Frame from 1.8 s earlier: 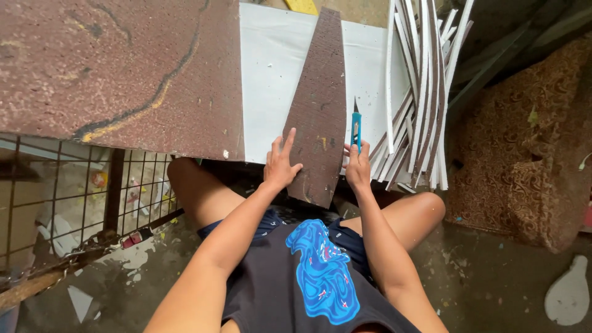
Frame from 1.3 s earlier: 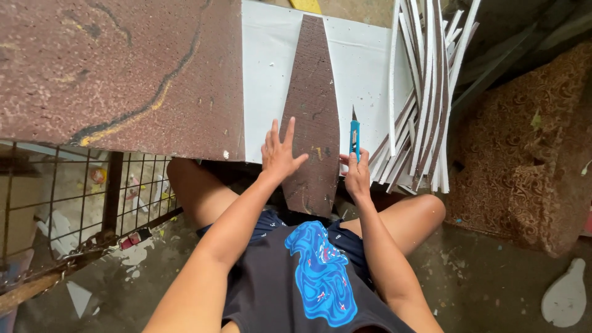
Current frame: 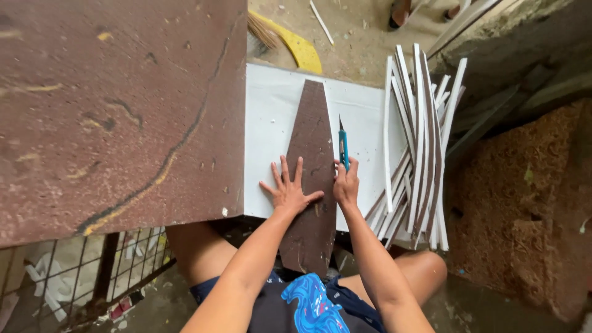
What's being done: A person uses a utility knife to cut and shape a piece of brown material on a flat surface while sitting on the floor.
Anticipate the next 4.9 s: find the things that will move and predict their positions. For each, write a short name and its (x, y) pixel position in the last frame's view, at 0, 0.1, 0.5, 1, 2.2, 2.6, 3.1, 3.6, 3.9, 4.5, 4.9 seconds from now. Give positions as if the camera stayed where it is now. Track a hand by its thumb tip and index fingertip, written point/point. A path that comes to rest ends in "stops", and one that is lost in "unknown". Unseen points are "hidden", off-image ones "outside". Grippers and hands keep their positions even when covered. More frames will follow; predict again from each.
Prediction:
blue utility knife: (343, 144) (343, 144) (326, 117) (323, 106) (323, 101) (322, 104) (324, 109) (325, 115) (326, 117) (327, 123) (327, 127)
left hand: (323, 194)/(299, 158) (322, 196)/(299, 159) (317, 209)/(298, 160) stops
right hand: (341, 165)/(344, 158) (342, 165)/(344, 158) (325, 137)/(328, 123) (325, 126)/(328, 111) (324, 121)/(328, 106) (325, 125)/(330, 110) (327, 130)/(330, 116) (327, 135)/(331, 122) (328, 137)/(332, 124) (328, 143)/(333, 130) (329, 147)/(333, 133)

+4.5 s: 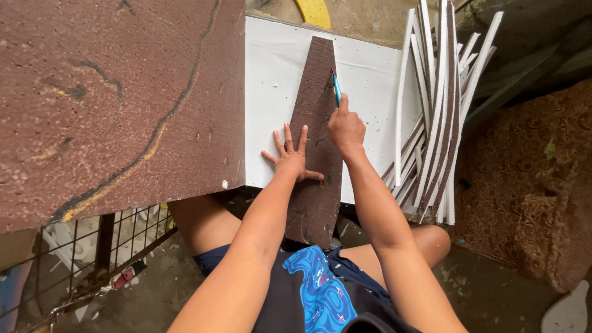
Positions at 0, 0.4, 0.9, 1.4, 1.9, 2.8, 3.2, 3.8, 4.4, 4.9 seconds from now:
blue utility knife: (337, 89) (337, 93) (338, 98) (338, 102) (341, 104) (342, 107) (342, 113) (341, 121) (342, 130) (342, 136)
right hand: (337, 112)/(343, 96) (337, 115)/(343, 100) (337, 120)/(343, 104) (339, 125)/(344, 109) (343, 123)/(343, 101) (346, 129)/(346, 111) (344, 136)/(346, 117) (343, 146)/(346, 126) (343, 155)/(346, 135) (343, 161)/(346, 141)

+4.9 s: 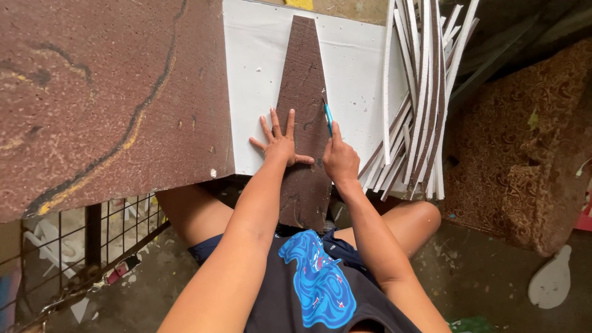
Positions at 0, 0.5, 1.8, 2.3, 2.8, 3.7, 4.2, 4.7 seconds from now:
blue utility knife: (328, 117) (330, 124) (331, 138) (333, 145) (340, 83) (321, 44) (319, 45) (315, 40)
right hand: (330, 142)/(333, 122) (331, 149)/(335, 128) (333, 160)/(336, 140) (336, 168)/(338, 148) (341, 110)/(349, 93) (326, 67)/(329, 49) (324, 71)/(327, 49) (323, 70)/(322, 45)

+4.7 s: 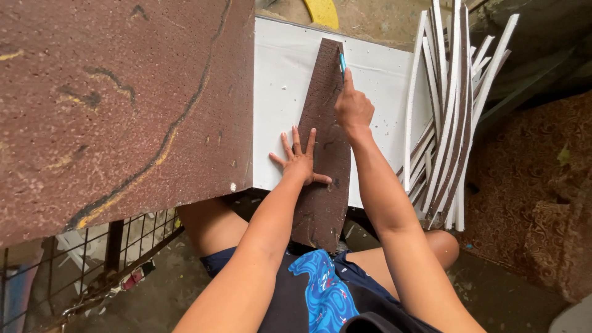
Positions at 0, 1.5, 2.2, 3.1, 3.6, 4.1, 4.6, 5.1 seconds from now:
tapered brown foam board piece: (325, 142) (324, 139) (323, 138) (324, 138) (324, 138) (327, 139) (324, 128) (325, 102)
blue utility knife: (342, 63) (348, 120) (349, 143) (351, 158) (351, 168) (354, 180) (355, 159) (357, 128)
left hand: (327, 183)/(312, 131) (328, 184)/(312, 130) (328, 185)/(312, 130) (329, 184)/(312, 130) (330, 185)/(313, 131) (334, 175)/(309, 129) (314, 166)/(301, 144) (325, 173)/(315, 134)
right hand: (348, 93)/(348, 68) (349, 145)/(352, 124) (350, 168)/(353, 146) (349, 184)/(354, 162) (350, 194)/(355, 171) (349, 200)/(358, 178) (352, 182)/(359, 162) (355, 150)/(360, 128)

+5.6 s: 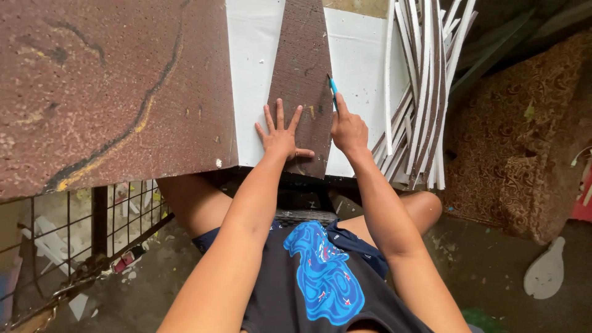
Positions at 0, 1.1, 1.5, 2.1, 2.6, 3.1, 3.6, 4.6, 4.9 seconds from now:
blue utility knife: (333, 92) (333, 117) (332, 126) (332, 144) (332, 161) (333, 166) (337, 157) (337, 152) (336, 160)
left hand: (313, 157)/(299, 108) (311, 156)/(298, 107) (311, 155)/(298, 107) (311, 156)/(299, 108) (311, 155)/(299, 107) (315, 168)/(310, 124) (313, 166)/(311, 132) stops
right hand: (336, 114)/(336, 93) (333, 140)/(335, 118) (333, 150)/(335, 128) (332, 166)/(335, 145) (332, 184)/(335, 162) (330, 186)/(337, 164) (336, 178)/(342, 158) (334, 168)/(339, 149) (335, 177)/(339, 159)

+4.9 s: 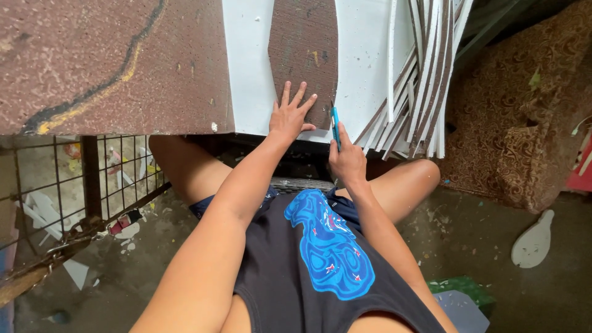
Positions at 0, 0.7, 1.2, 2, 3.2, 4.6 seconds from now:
tapered brown foam board piece: (303, 38) (304, 40) (304, 39) (303, 11) (304, 18) (305, 25)
blue utility knife: (336, 125) (331, 144) (337, 158) (346, 40) (346, 33) (337, 99)
right hand: (334, 142)/(339, 123) (327, 162)/(334, 141) (334, 177)/(340, 153) (350, 58)/(346, 52) (351, 50)/(353, 40) (338, 119)/(340, 102)

